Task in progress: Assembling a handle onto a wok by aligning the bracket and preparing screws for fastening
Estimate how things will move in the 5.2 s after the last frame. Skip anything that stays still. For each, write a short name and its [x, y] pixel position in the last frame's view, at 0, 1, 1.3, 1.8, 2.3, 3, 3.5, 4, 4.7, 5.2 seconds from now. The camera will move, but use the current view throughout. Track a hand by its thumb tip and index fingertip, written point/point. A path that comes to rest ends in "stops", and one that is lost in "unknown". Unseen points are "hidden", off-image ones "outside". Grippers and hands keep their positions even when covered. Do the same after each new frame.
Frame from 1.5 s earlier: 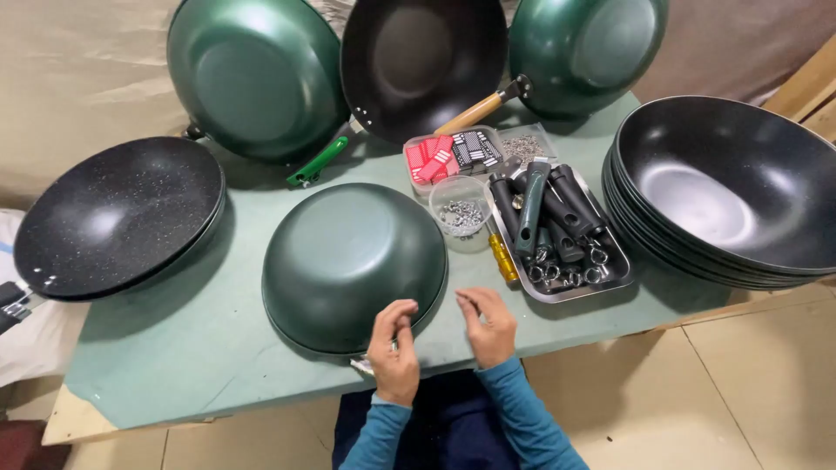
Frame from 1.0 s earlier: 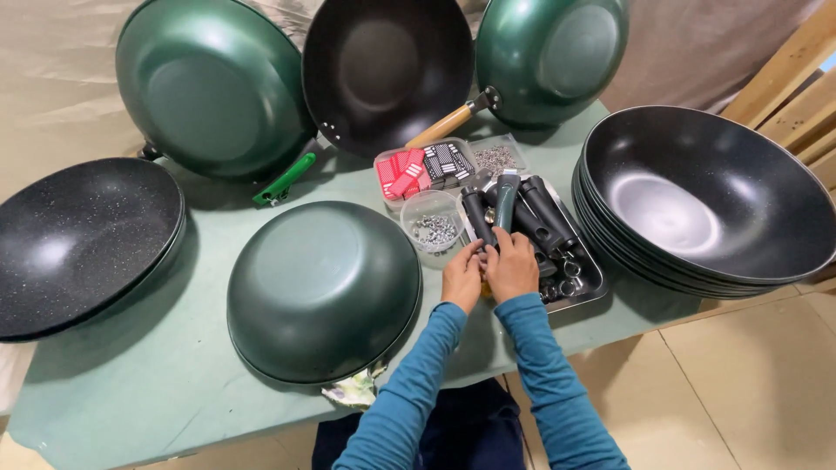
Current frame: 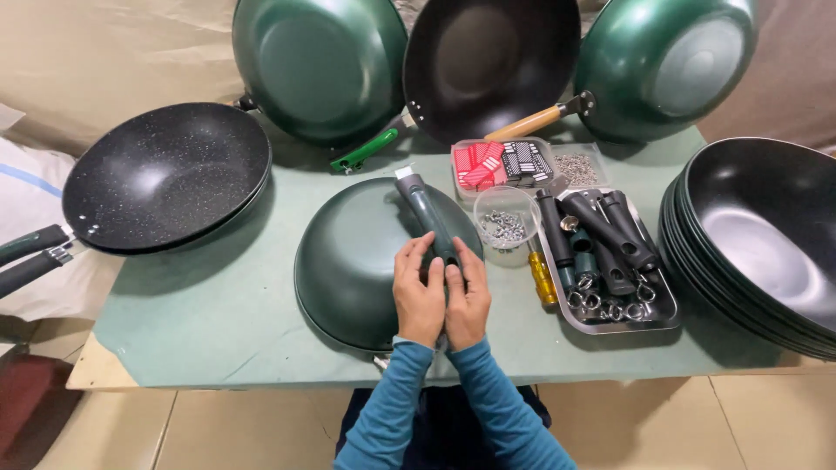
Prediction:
dark handle with metal bracket: [430, 225] [393, 236] [396, 245] stops
left hand: [436, 259]/[430, 234] [409, 260]/[397, 235] [472, 278]/[480, 255] [516, 257]/[513, 235] [502, 246]/[498, 235] [501, 246]/[494, 237] [499, 243]/[497, 226] [498, 226]/[500, 211] [507, 214]/[502, 208] [508, 212]/[504, 209]
right hand: [452, 267]/[457, 242] [425, 280]/[423, 259] [492, 245]/[484, 234] [506, 213]/[497, 212] [489, 230]/[484, 222] [495, 239]/[490, 232] [492, 229]/[490, 227] [511, 209]/[504, 201] [515, 217]/[510, 195] [506, 218]/[507, 194]

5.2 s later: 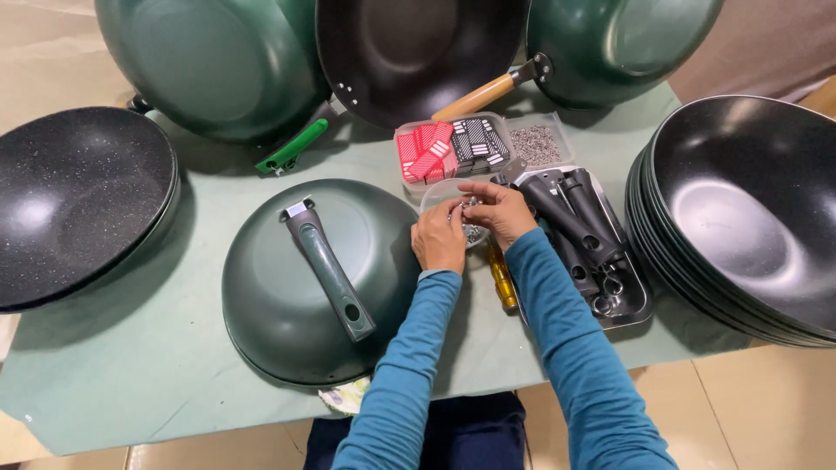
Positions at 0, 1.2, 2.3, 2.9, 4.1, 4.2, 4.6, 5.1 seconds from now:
dark green wok: [323, 281] [323, 281] [323, 281] [323, 281] [326, 273] [326, 273] [306, 289] [280, 295]
dark handle with metal bracket: [328, 270] [328, 270] [317, 275] [330, 332] [454, 423] [450, 428] [434, 424] [430, 438]
left hand: [463, 208]/[458, 204] [457, 205]/[455, 199] [346, 271]/[302, 240] [307, 344]/[304, 302] [262, 369]/[271, 361] [264, 364]/[273, 364] [274, 389]/[281, 398] [259, 391]/[285, 375]
right hand: [461, 215]/[461, 186] [468, 201]/[466, 180] [390, 228]/[387, 219] [351, 273]/[345, 281] [428, 371]/[416, 397] [424, 373]/[412, 402] [410, 374]/[400, 401] [396, 380]/[396, 426]

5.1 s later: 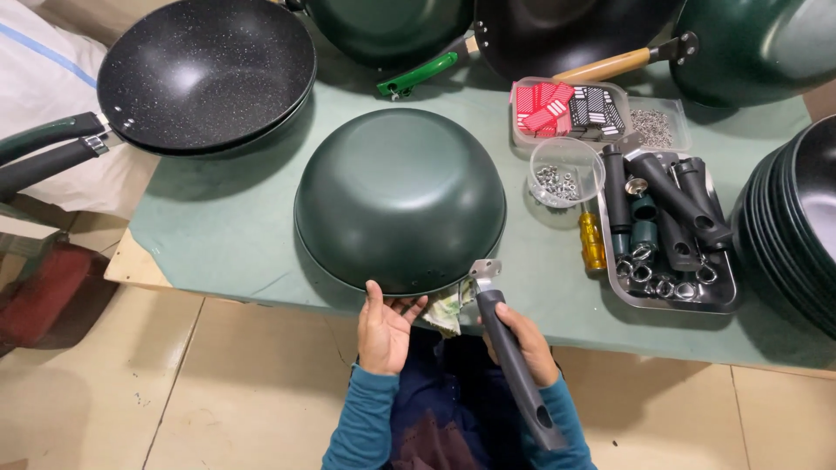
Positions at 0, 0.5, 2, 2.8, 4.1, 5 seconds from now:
dark green wok: [400, 202] [430, 204] [433, 200] stops
dark handle with metal bracket: [513, 358] [486, 377] [478, 375] [474, 375] [471, 369] [471, 367]
left hand: [368, 279]/[391, 273] [390, 283]/[425, 268] [450, 281]/[457, 289] [451, 277]/[463, 279] [454, 262]/[455, 267] [452, 266]/[450, 259]
right hand: [494, 300]/[484, 339] [471, 326]/[459, 338] [465, 321]/[445, 325] [465, 320]/[452, 336] [513, 316]/[510, 273] [504, 296]/[498, 278]

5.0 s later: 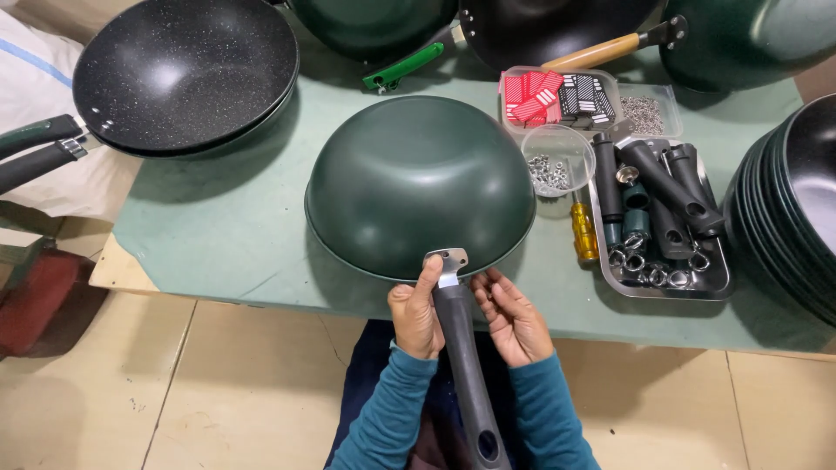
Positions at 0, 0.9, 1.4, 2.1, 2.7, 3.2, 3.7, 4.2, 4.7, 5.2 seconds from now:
dark green wok: [421, 188] [418, 189] [414, 191] [419, 189] [419, 189] [420, 190] [417, 191] [400, 198] stops
dark handle with metal bracket: [464, 360] [463, 363] [449, 365] [457, 361] [456, 360] [458, 361] [453, 363] [443, 368] [453, 365] [461, 363]
small silver screw: [489, 290] hidden hidden hidden [444, 261] [444, 262] [442, 263] [426, 270] [432, 267] [438, 265]
left hand: [441, 260]/[438, 253] [444, 257]/[445, 261] [434, 268]/[435, 277] [430, 264]/[428, 256] [435, 264]/[432, 255] [431, 262]/[426, 253] [429, 261]/[421, 253] [413, 274]/[404, 269] [423, 271]/[413, 265] [427, 271]/[418, 264]
right hand: [494, 289]/[489, 271] [469, 277]/[469, 267] [454, 280]/[458, 268] [446, 258]/[441, 243] [477, 285]/[471, 272] [457, 258]/[450, 246] [456, 268]/[450, 253] [447, 291]/[453, 303] [453, 286]/[456, 293] [457, 289]/[446, 257]

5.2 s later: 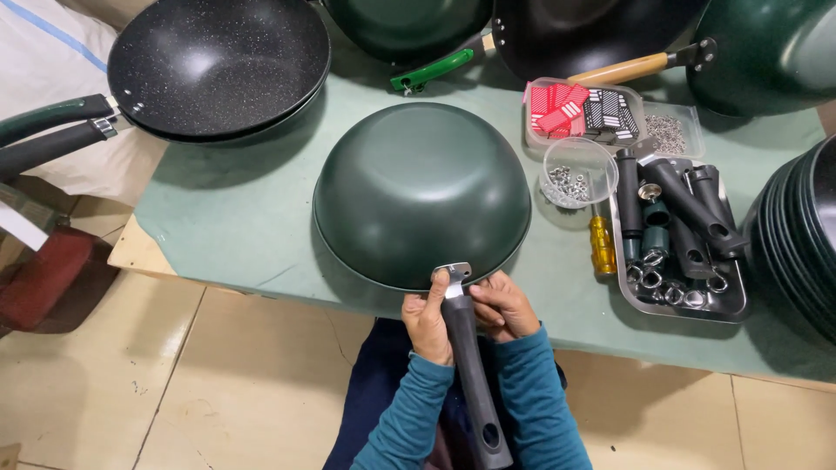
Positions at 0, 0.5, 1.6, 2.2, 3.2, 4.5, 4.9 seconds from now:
small silver nut: hidden [523, 271] [483, 264] [460, 256] stops
left hand: [441, 272]/[433, 265] [447, 272]/[436, 262] [453, 266]/[442, 260] [451, 257]/[443, 252] [451, 257]/[444, 251] [454, 268]/[455, 266] [456, 264]/[454, 260]
right hand: [469, 292]/[459, 260] [529, 272]/[525, 269] [486, 270]/[488, 262] [462, 259]/[459, 262] [458, 253]/[465, 258] [468, 250]/[463, 246] [463, 251]/[459, 246]

